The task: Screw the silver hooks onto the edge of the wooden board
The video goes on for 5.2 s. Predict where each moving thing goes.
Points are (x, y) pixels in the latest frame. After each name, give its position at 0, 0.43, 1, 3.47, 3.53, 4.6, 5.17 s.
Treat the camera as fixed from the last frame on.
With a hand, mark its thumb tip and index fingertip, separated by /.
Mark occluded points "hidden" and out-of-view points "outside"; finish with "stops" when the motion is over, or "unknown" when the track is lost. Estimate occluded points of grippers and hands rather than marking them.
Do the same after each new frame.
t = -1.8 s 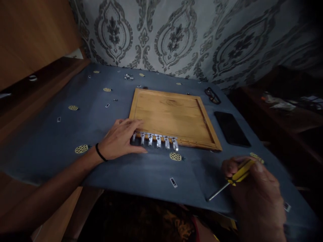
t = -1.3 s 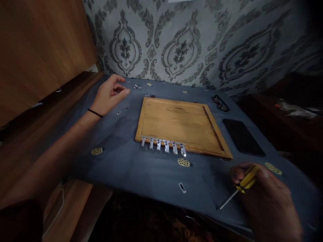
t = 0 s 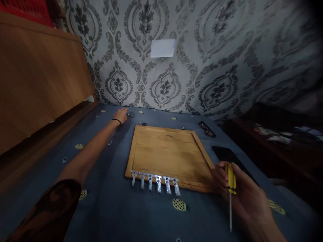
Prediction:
yellow and black screwdriver: (231, 190) (231, 190) (229, 192) (226, 191) (227, 192) outside outside
silver hook: hidden hidden hidden hidden (124, 118) outside outside
right hand: (227, 164)/(221, 167) (227, 164)/(221, 168) (227, 166)/(220, 169) (226, 167)/(218, 169) (226, 168)/(218, 169) outside outside

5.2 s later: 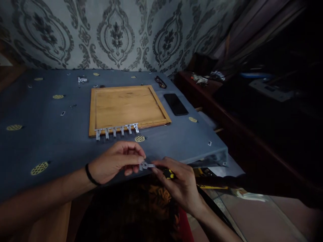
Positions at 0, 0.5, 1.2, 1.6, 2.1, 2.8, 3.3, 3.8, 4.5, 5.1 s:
yellow and black screwdriver: (170, 174) (168, 158) (167, 140) (162, 128) (155, 133) (154, 134) (153, 134) (158, 134) (158, 136) (154, 132)
silver hook: (147, 165) (151, 142) (146, 126) (143, 127) (143, 127) (143, 128) (143, 128) (144, 127) (145, 127) (147, 130)
left hand: (152, 159)/(144, 160) (150, 148)/(153, 130) (146, 131)/(149, 113) (142, 132)/(146, 112) (142, 131)/(146, 113) (143, 130)/(145, 112) (142, 130)/(145, 114) (142, 130)/(146, 113) (141, 127)/(147, 111) (141, 125)/(147, 110)

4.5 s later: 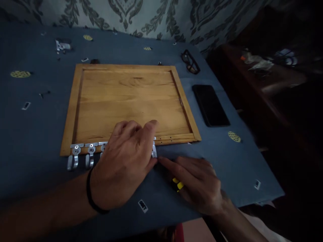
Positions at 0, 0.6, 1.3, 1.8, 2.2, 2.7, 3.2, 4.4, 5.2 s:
yellow and black screwdriver: (178, 184) (169, 169) (169, 168) (169, 168) (170, 168) (170, 167) (170, 166) (168, 162) (169, 161)
left hand: (147, 151)/(163, 127) (148, 149)/(163, 126) (149, 146)/(159, 122) (149, 145)/(159, 121) (148, 147)/(161, 122) (148, 147)/(158, 123) (149, 146)/(160, 124) (129, 163)/(129, 137) (150, 157)/(151, 131)
right hand: (172, 167)/(156, 159) (168, 157)/(153, 145) (167, 156)/(154, 145) (168, 156)/(154, 144) (170, 156)/(155, 144) (169, 157)/(154, 144) (169, 155)/(153, 145) (171, 160)/(151, 146) (169, 158)/(150, 144)

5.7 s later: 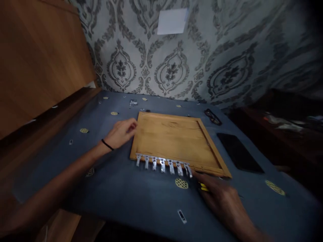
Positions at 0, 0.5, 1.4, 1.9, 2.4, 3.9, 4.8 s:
small dark screw: hidden hidden (121, 125) (129, 123) hidden (191, 163) hidden
left hand: (135, 130)/(137, 127) (121, 123)/(120, 121) (120, 126)/(120, 126) (131, 124)/(127, 125) (190, 159)/(185, 159) (188, 162)/(183, 162) (192, 163)/(188, 163)

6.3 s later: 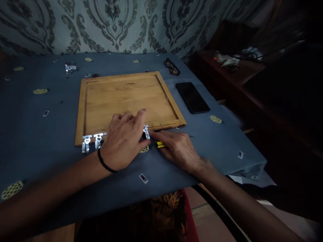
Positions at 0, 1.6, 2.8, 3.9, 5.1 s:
yellow and black screwdriver: (161, 145) (215, 107) (159, 108) (157, 108) (149, 103)
right hand: (161, 143)/(146, 132) (213, 97)/(197, 81) (171, 90)/(154, 96) (158, 94)/(154, 95) (156, 96)/(154, 85)

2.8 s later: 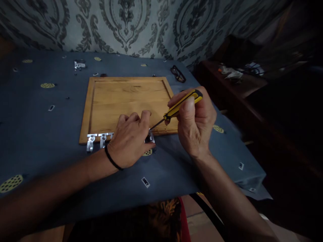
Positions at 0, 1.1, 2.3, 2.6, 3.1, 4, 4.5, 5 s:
yellow and black screwdriver: (172, 114) (170, 114) (161, 108) (165, 111) (172, 109) (167, 114) (173, 112) (169, 112)
right hand: (187, 98)/(166, 101) (175, 101)/(167, 101) (169, 102)/(167, 91) (163, 108)/(170, 104) (174, 98)/(180, 101) (164, 110)/(171, 109) (176, 99)/(188, 107) (168, 104)/(178, 105)

